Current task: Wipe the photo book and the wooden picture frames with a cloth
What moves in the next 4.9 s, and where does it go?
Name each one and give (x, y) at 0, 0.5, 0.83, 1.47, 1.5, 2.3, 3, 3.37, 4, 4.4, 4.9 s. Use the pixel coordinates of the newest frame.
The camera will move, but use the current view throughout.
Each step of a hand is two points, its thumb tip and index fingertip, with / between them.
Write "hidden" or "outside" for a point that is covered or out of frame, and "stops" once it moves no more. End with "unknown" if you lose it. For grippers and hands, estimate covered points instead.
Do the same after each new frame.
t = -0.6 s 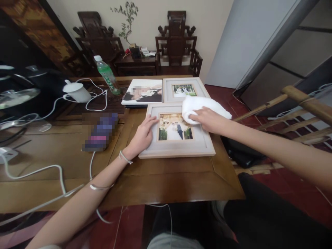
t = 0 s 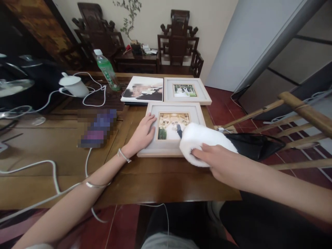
white folded cloth: (204, 144) (192, 100) (197, 123) (192, 108) (192, 107) (191, 130) (196, 127) (188, 136) (190, 116) (187, 150) (190, 103)
right hand: (214, 162)/(192, 159) (194, 112)/(177, 110) (198, 138)/(178, 134) (197, 120)/(177, 116) (197, 118)/(178, 115) (198, 143)/(172, 141) (195, 144)/(176, 139) (196, 151)/(173, 153) (191, 131)/(172, 127) (185, 171)/(165, 166) (193, 118)/(175, 113)

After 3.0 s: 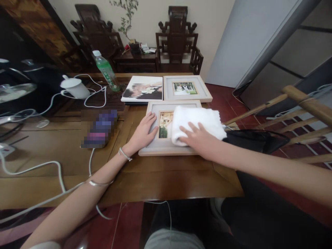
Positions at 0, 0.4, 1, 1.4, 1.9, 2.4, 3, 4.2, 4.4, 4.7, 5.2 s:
white folded cloth: (197, 125) (189, 134) (191, 113) (188, 148) (190, 101) (190, 132) (176, 117) (181, 134) (175, 133) (209, 135) (174, 138)
left hand: (158, 127)/(159, 117) (156, 126)/(159, 117) (156, 126)/(158, 117) (156, 126)/(158, 117) (156, 126)/(159, 117) (156, 126)/(159, 117) (156, 121)/(158, 112) (152, 125)/(159, 116) stops
right hand: (196, 141)/(177, 138) (197, 149)/(174, 151) (192, 129)/(173, 125) (187, 169)/(167, 164) (194, 116)/(175, 112) (194, 147)/(172, 148) (176, 129)/(160, 129) (173, 151)/(165, 152) (167, 151)/(161, 152) (194, 152)/(187, 154) (174, 152)/(165, 159)

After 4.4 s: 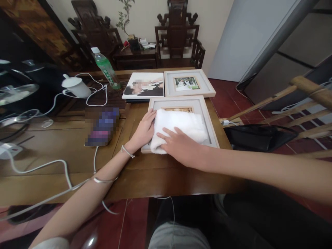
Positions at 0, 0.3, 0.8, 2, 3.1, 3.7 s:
white folded cloth: (178, 129) (213, 131) (178, 135) (218, 113) (214, 104) (205, 127)
right hand: (171, 148)/(164, 149) (198, 149)/(191, 150) (177, 149)/(168, 156) (214, 129)/(199, 126) (206, 119)/(196, 119) (198, 139)/(186, 141)

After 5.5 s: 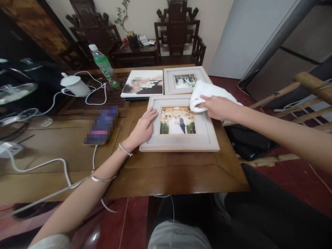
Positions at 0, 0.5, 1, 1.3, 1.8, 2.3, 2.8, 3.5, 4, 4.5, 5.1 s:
white folded cloth: (212, 98) (223, 122) (199, 107) (192, 97) (189, 140) (186, 97) (183, 135) (175, 107) (168, 131) (196, 132) (174, 111)
left hand: (152, 121)/(160, 114) (152, 122)/(160, 113) (152, 122)/(161, 113) (152, 122)/(161, 114) (153, 122)/(161, 112) (154, 121)/(161, 113) (156, 118)/(160, 112) (154, 116)/(156, 104) (148, 110)/(158, 109) (157, 114)/(159, 110) (155, 115)/(157, 107)
right hand: (210, 110)/(199, 109) (215, 136)/(206, 140) (198, 119)/(180, 116) (192, 114)/(180, 112) (189, 159)/(172, 159) (185, 117)/(170, 113) (182, 151)/(164, 152) (166, 126)/(158, 125) (155, 153)/(154, 156) (186, 149)/(186, 157) (169, 127)/(161, 127)

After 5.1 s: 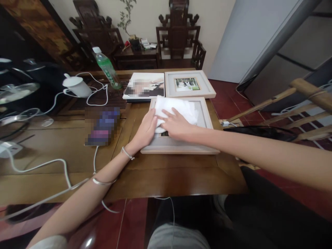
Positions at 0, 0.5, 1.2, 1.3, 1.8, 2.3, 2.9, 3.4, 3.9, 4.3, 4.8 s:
white folded cloth: (175, 113) (163, 98) (212, 96) (217, 97) (228, 130) (215, 106) (210, 127) (197, 107) (196, 143) (195, 99) (194, 146)
left hand: (157, 117)/(158, 109) (155, 126)/(167, 123) (153, 126)/(165, 121) (153, 126)/(165, 121) (153, 126)/(162, 119) (152, 125)/(161, 117) stops
right hand: (170, 129)/(162, 129) (159, 113)/(151, 111) (202, 107)/(194, 108) (209, 109)/(201, 111) (223, 145)/(210, 148) (209, 119)/(200, 119) (205, 141)/(188, 138) (196, 123)/(182, 121) (199, 162)/(176, 157) (196, 116)/(180, 110) (196, 164)/(181, 169)

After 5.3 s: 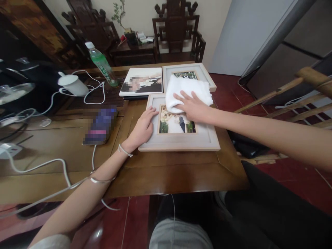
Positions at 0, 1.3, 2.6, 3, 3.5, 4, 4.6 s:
white folded cloth: (188, 94) (184, 95) (183, 100) (180, 133) (172, 99) (177, 128) (173, 132)
left hand: (151, 123)/(159, 114) (154, 121)/(160, 113) (155, 119)/(161, 112) (155, 112)/(159, 110) (153, 114)/(155, 103) (154, 114)/(157, 106) (154, 114)/(158, 110)
right hand: (189, 112)/(173, 107) (183, 114)/(168, 111) (182, 118)/(169, 117) (181, 149)/(166, 153) (167, 116)/(158, 114) (177, 144)/(165, 149) (170, 148)/(164, 154)

